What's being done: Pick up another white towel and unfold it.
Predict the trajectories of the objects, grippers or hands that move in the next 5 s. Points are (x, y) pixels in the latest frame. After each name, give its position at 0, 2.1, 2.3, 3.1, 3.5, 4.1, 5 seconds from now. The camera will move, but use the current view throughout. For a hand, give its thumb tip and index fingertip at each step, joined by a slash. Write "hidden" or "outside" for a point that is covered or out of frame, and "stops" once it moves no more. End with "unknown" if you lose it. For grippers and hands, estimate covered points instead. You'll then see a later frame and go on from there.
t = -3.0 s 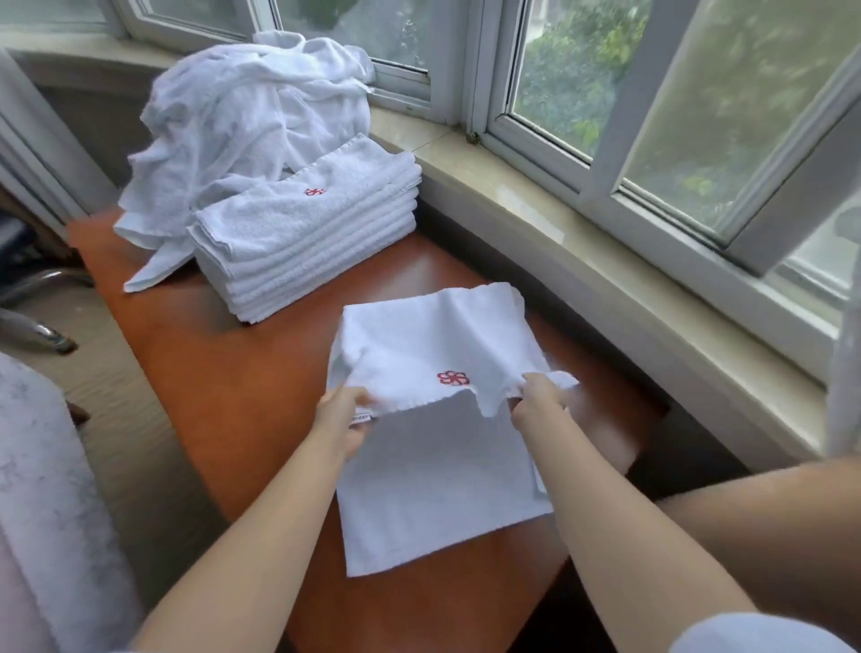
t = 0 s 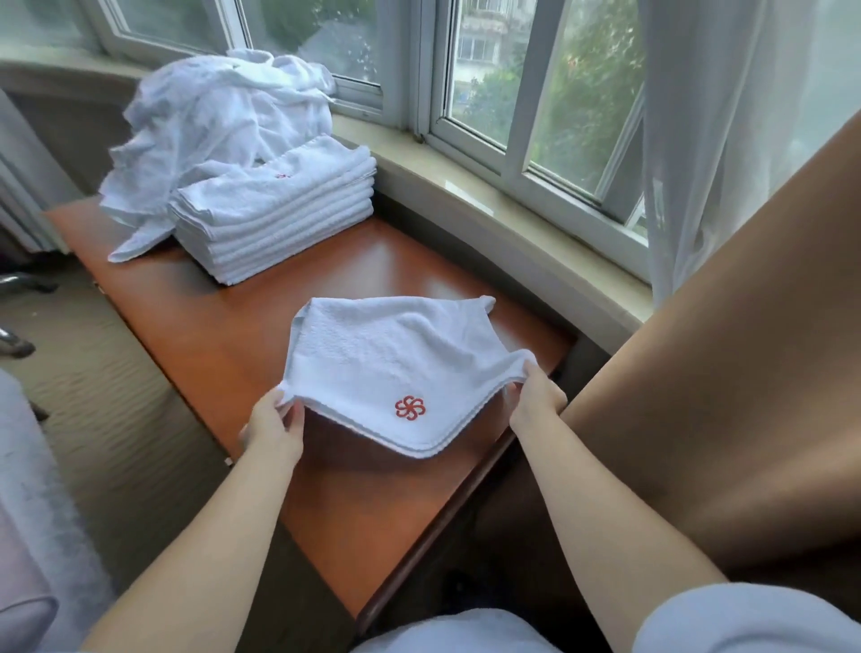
white towel with red flower logo: (401, 364) (368, 385) (370, 391) (372, 387) (371, 366) (403, 380) (403, 381)
left hand: (288, 395)/(283, 395) (244, 487)/(236, 479) (248, 492)/(235, 488) (324, 441)/(333, 417) (375, 387)/(387, 371) (414, 315)/(425, 311) (413, 318)/(430, 311)
right hand: (522, 362)/(522, 370) (505, 439)/(511, 437) (477, 459)/(509, 449) (423, 422)/(422, 410) (450, 352)/(452, 346) (446, 311)/(440, 302) (459, 306)/(446, 307)

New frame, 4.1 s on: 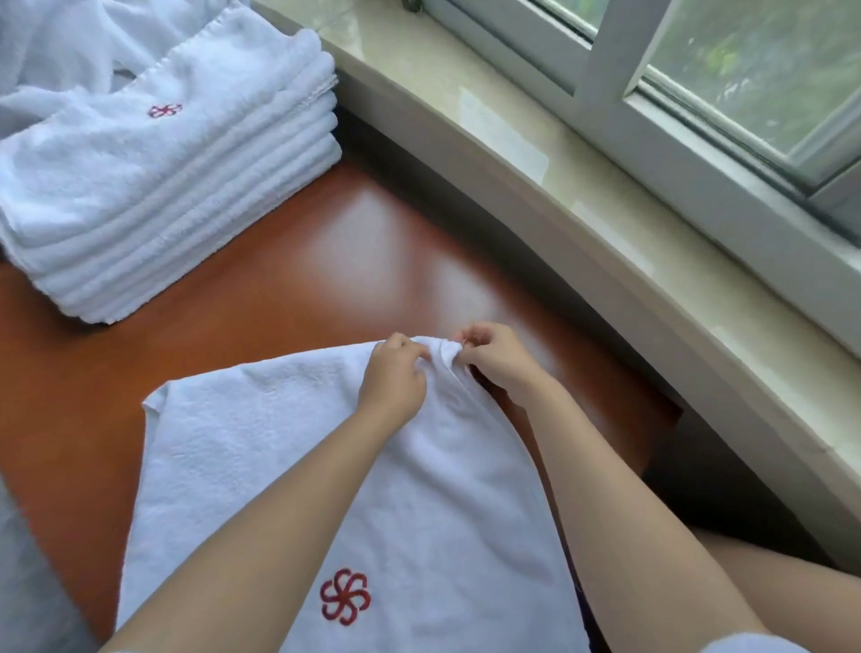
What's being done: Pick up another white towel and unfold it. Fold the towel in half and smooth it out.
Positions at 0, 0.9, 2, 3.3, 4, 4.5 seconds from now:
white towel with red flower logo: (390, 498) (391, 499) (345, 509) (358, 500) (334, 529) (344, 519)
left hand: (408, 366)/(426, 351) (408, 369)/(435, 349) (353, 408)/(327, 362) (131, 407)/(145, 418) (175, 423)/(140, 413) (180, 509)/(145, 525)
right hand: (461, 361)/(451, 348) (483, 346)/(460, 347) (408, 394)/(427, 359) (241, 445)/(249, 394) (287, 457)/(320, 414) (478, 456)/(497, 437)

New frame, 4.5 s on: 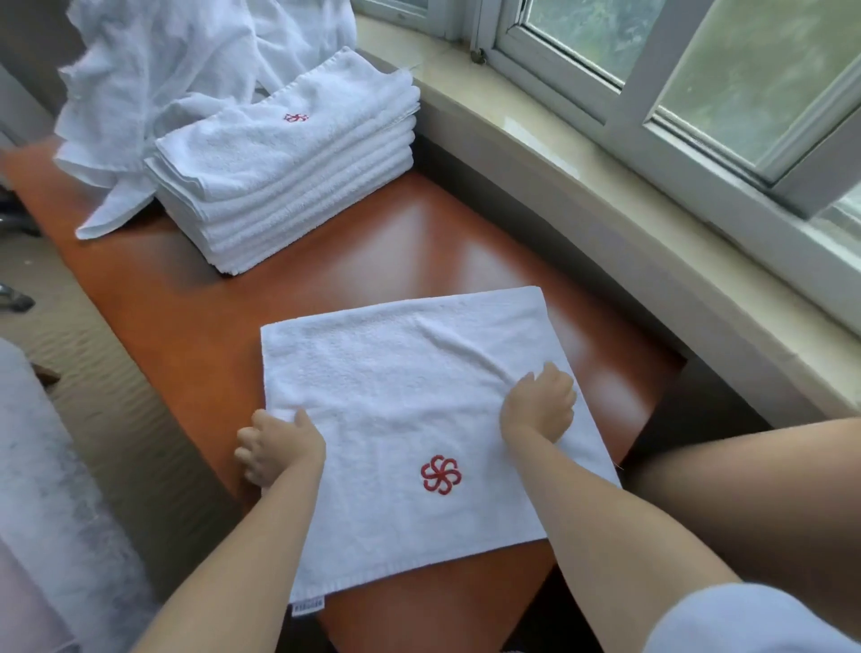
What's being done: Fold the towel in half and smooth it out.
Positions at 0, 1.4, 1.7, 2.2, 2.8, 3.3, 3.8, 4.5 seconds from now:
white towel with red flower logo: (428, 424) (446, 432) (440, 469) (405, 423) (398, 409) (399, 406) (401, 412) (399, 492)
left hand: (298, 411)/(267, 424) (270, 417)/(271, 426) (177, 469)/(174, 454) (242, 415)/(231, 410) (265, 450)/(252, 461) (249, 448)/(241, 454) (249, 477)/(232, 491) (261, 507)/(262, 486)
right hand: (534, 378)/(547, 369) (595, 367)/(588, 386) (692, 399)/(657, 387) (541, 355)/(573, 343) (565, 402)/(561, 387) (557, 393)/(556, 399) (563, 427)/(567, 408) (531, 442)/(523, 434)

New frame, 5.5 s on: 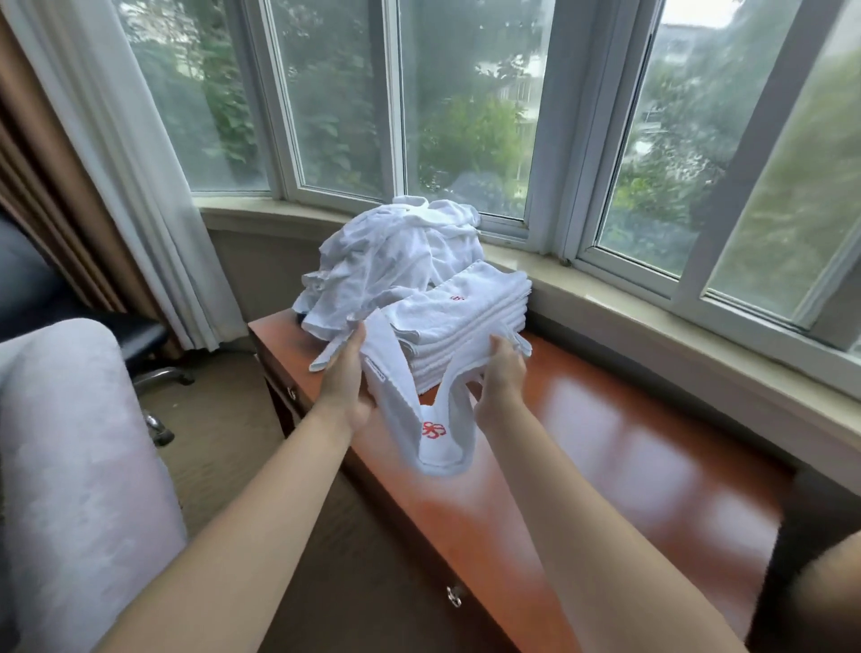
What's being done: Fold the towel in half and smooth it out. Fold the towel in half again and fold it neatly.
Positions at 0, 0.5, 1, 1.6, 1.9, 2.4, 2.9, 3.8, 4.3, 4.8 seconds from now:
white towel with red flower logo: (433, 424) (410, 297) (389, 260) (393, 254) (387, 255) (403, 241) (446, 284) (437, 287) (453, 302) (445, 298)
left hand: (365, 322)/(386, 323) (357, 218)/(378, 222) (370, 198)/(384, 201) (393, 216)/(390, 212) (400, 217)/(399, 213) (436, 204)/(437, 200) (458, 269)/(460, 268) (433, 282)/(453, 282) (450, 304)/(470, 305) (439, 294)/(457, 298)
right hand: (488, 338)/(484, 336) (452, 245)/(447, 246) (423, 222)/(423, 228) (430, 221)/(436, 224) (417, 228)/(429, 235) (422, 222)/(424, 222) (412, 306)/(412, 319) (398, 324)/(410, 339) (437, 319)/(459, 324) (426, 314)/(447, 320)

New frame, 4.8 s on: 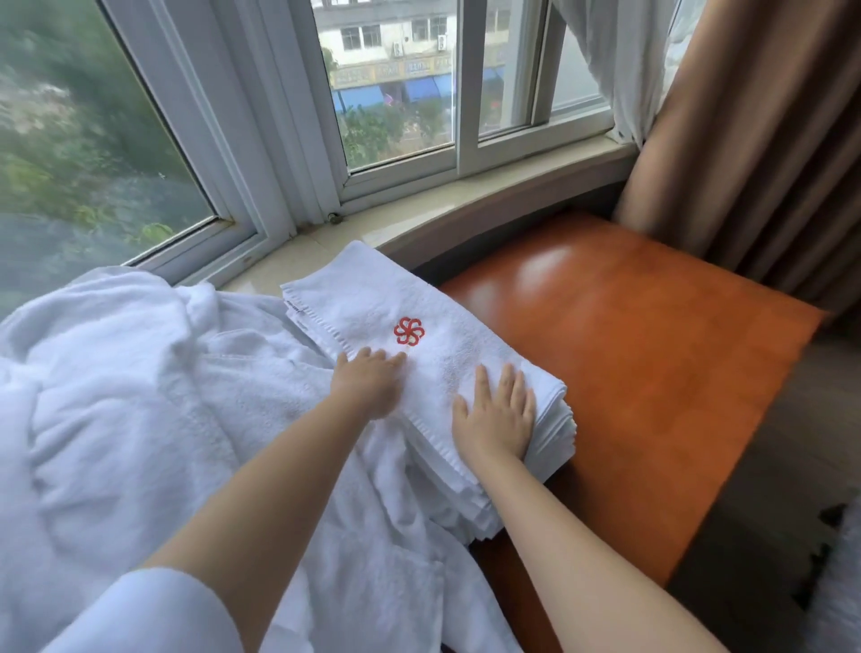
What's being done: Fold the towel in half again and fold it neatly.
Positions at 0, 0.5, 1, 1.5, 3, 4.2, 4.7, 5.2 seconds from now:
white towel with blue flower logo: hidden (23, 494) (58, 514) outside (492, 484) (720, 248) (684, 249) (765, 252)
left hand: (392, 371)/(400, 349) (204, 437)/(228, 403) (46, 508)/outside outside (419, 397)/(418, 368) (695, 193)/(702, 177) (658, 212)/(657, 203) (750, 225)/(730, 225)
right hand: (461, 392)/(485, 359) (363, 493)/(381, 475) (183, 477)/(188, 452) (26, 608)/(40, 540) (506, 297)/(481, 345) unknown

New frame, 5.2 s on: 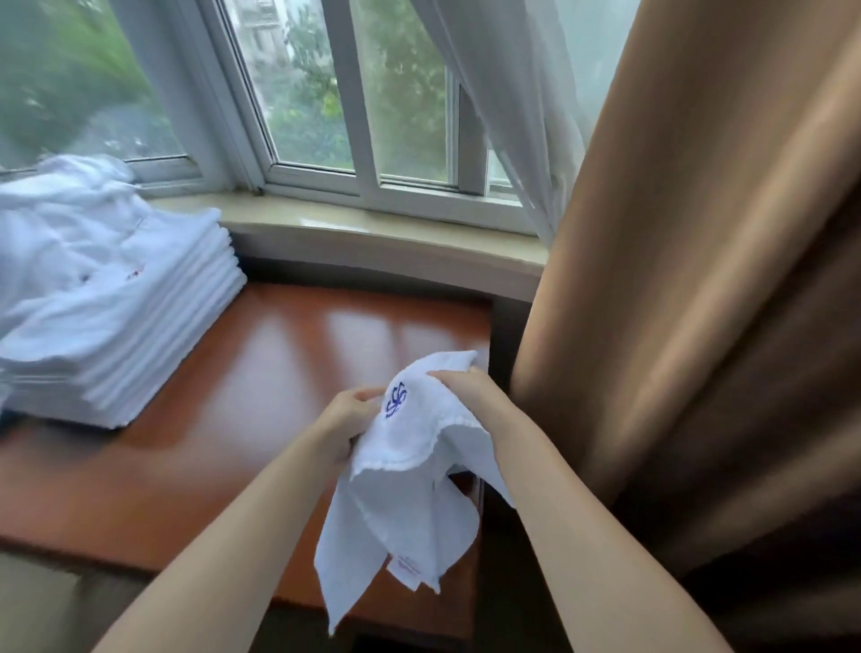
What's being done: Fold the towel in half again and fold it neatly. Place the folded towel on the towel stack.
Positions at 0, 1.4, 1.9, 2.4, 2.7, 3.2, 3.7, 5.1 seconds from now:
white towel with blue flower logo: (406, 464) (353, 320) (348, 378) (364, 402) (369, 424) (369, 436) (368, 440) (385, 445)
left hand: (404, 414)/(408, 401) (242, 243)/(237, 233) (232, 367)/(243, 349) (227, 497)/(230, 489) (261, 561)/(269, 535) (298, 558)/(284, 576) (300, 564)/(284, 601) (259, 587)/(263, 605)
right hand: (421, 417)/(433, 418) (382, 225)/(407, 198) (388, 296)/(388, 288) (435, 354)/(437, 351) (448, 387)/(450, 389) (464, 444)/(469, 456) (472, 454)/(472, 464) (532, 429)/(531, 436)

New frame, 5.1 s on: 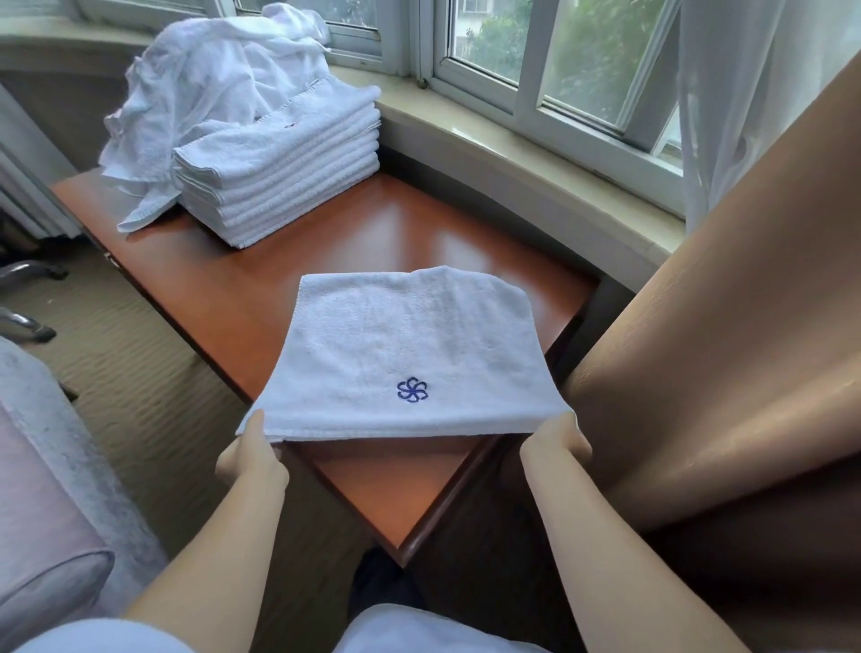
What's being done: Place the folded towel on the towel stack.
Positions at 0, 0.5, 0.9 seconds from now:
white towel with blue flower logo: (410, 357) (432, 331) hidden
left hand: (264, 409)/(262, 423) (206, 272)/(217, 287) unknown
right hand: (559, 418)/(557, 425) (626, 288)/(619, 291) unknown

